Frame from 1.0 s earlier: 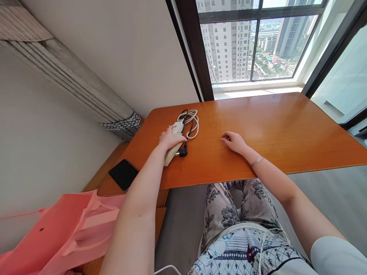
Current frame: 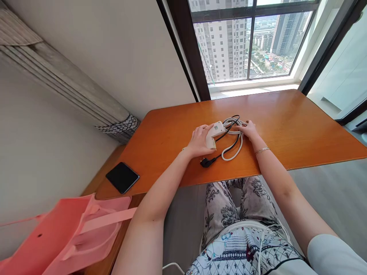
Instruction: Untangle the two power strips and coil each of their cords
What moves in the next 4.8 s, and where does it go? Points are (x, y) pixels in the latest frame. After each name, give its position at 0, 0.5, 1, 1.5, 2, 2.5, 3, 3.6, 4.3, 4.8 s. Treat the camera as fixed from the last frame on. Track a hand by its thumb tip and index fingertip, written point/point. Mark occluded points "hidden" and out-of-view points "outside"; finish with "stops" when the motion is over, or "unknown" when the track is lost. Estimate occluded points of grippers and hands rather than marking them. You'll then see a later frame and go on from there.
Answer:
white power strip with grey-white cord: (215, 131) (211, 127) (210, 130) (199, 135) (191, 135) (194, 136) (203, 134) (200, 136) (203, 136) (201, 137)
cream power strip with black cord: (209, 144) (205, 142) (183, 149) (183, 149) (178, 150) (179, 149) (194, 150) (192, 150) (177, 150) (183, 150)
left hand: (214, 149)/(213, 125) (212, 146)/(208, 123) (218, 132)/(218, 122) (237, 121)/(242, 120) (228, 117)/(231, 116) (233, 123)/(235, 121) (209, 104)/(208, 106) (194, 94)/(197, 104) (215, 110)/(212, 103) (202, 118)/(194, 109)

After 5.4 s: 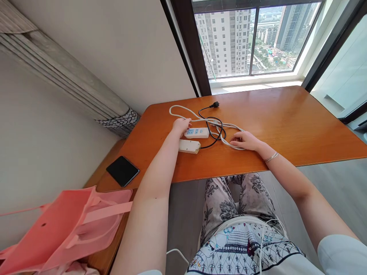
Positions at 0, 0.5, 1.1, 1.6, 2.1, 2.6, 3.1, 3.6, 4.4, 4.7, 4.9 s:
white power strip with grey-white cord: (197, 133) (193, 132) (202, 134) (200, 131) (200, 131) (191, 130) (214, 124) (220, 123) (217, 121) (213, 115) (214, 115)
cream power strip with black cord: (186, 146) (179, 145) (178, 144) (176, 143) (175, 143) (177, 144) (177, 142) (184, 140) stops
left hand: (190, 120)/(189, 123) (224, 130)/(218, 132) (199, 112)/(197, 114) (185, 109)/(186, 114) (194, 111)/(189, 112) (211, 134)/(211, 129) (204, 126)/(204, 118) (209, 129)/(215, 119) (217, 129)/(214, 119) (216, 123)/(209, 113) (217, 123)/(209, 113)
right hand: (229, 143)/(231, 144) (240, 134)/(239, 126) (242, 132)/(243, 130) (267, 110)/(265, 108) (257, 119)/(268, 109) (228, 134)/(226, 132) (241, 117)/(238, 115) (246, 114)/(244, 111) (243, 117)/(240, 114) (235, 122)/(238, 114) (244, 117)/(247, 106)

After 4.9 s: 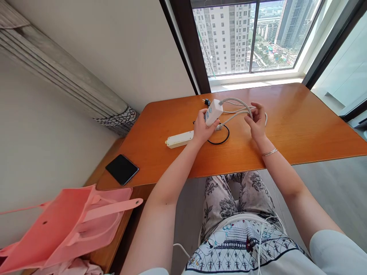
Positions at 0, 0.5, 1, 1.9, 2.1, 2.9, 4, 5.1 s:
white power strip with grey-white cord: (213, 112) (169, 111) (152, 112) (139, 113) (148, 117) (209, 143) (205, 145) (206, 140)
left hand: (217, 121)/(209, 111) (174, 106)/(175, 113) (155, 104)/(160, 113) (149, 113)/(146, 117) unknown
right hand: (244, 115)/(248, 103) (307, 100)/(304, 92) (297, 109)/(308, 99) (260, 104)/(258, 103) (277, 93)/(275, 93) (271, 80)/(267, 83) (268, 102)/(271, 102) (298, 107)/(304, 112)

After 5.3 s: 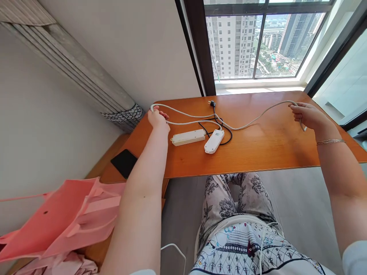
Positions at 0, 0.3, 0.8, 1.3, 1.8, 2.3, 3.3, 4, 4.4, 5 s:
left hand: (157, 111)/(158, 108) (193, 113)/(170, 99) (241, 128)/(250, 141) (235, 134)/(236, 132) (237, 139)/(240, 128) (240, 120)/(239, 118) (186, 102)/(191, 106) (202, 106)/(206, 109) (217, 105)/(219, 108) (201, 104)/(208, 110)
right hand: (287, 106)/(292, 110) (277, 81)/(270, 87) (286, 80)/(281, 70) (278, 148)/(272, 144) (249, 137)/(244, 128) (246, 107)/(243, 112) (222, 131)/(219, 121) (229, 118)/(230, 124) (237, 118)/(244, 127) (232, 124)/(233, 125)

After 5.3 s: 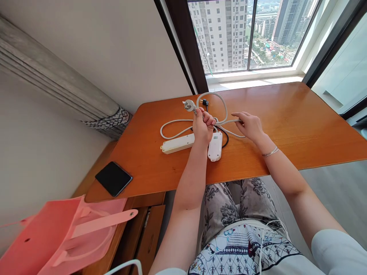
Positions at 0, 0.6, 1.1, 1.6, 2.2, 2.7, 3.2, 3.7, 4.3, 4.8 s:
white power strip with grey-white cord: (215, 147) (216, 148) (217, 150) (217, 149) (217, 150) (217, 151) (220, 159) (219, 164) stops
left hand: (195, 102)/(202, 111) (208, 104)/(214, 114) (218, 107)/(222, 118) (224, 115)/(223, 117) (225, 119)/(223, 114) (230, 120)/(227, 125) (225, 110)/(223, 124) (205, 105)/(212, 118) (203, 107)/(211, 115) (173, 106)/(189, 117)
right hand: (237, 121)/(230, 115) (239, 117)/(245, 114) (236, 116)/(241, 103) (240, 122)/(233, 111) (240, 121)/(231, 113) (243, 114)/(234, 108) (242, 111)/(238, 116) (247, 104)/(231, 110) (236, 115)/(226, 113) (220, 136)/(218, 141)

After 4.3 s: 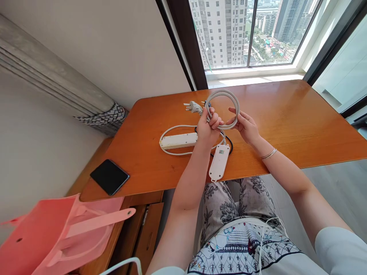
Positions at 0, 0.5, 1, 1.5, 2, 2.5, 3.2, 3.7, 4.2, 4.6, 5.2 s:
white power strip with grey-white cord: (220, 162) (220, 162) (220, 162) (221, 158) (223, 153) stops
left hand: (203, 103)/(211, 112) (171, 102)/(189, 114) (171, 103)/(189, 114) (180, 104)/(196, 116) (182, 102)/(199, 117) (185, 101)/(198, 116) (220, 111)/(219, 120) (225, 116)/(223, 115) (224, 114)/(230, 106) (227, 112)/(233, 108) (231, 117)/(229, 107)
right hand: (237, 112)/(226, 110) (221, 134)/(219, 139) (221, 127)/(222, 125) (234, 110)/(234, 118) (238, 113)/(243, 106) (236, 114)/(239, 103) (232, 118)/(238, 99) (232, 119)/(230, 108) (235, 114)/(230, 110) stops

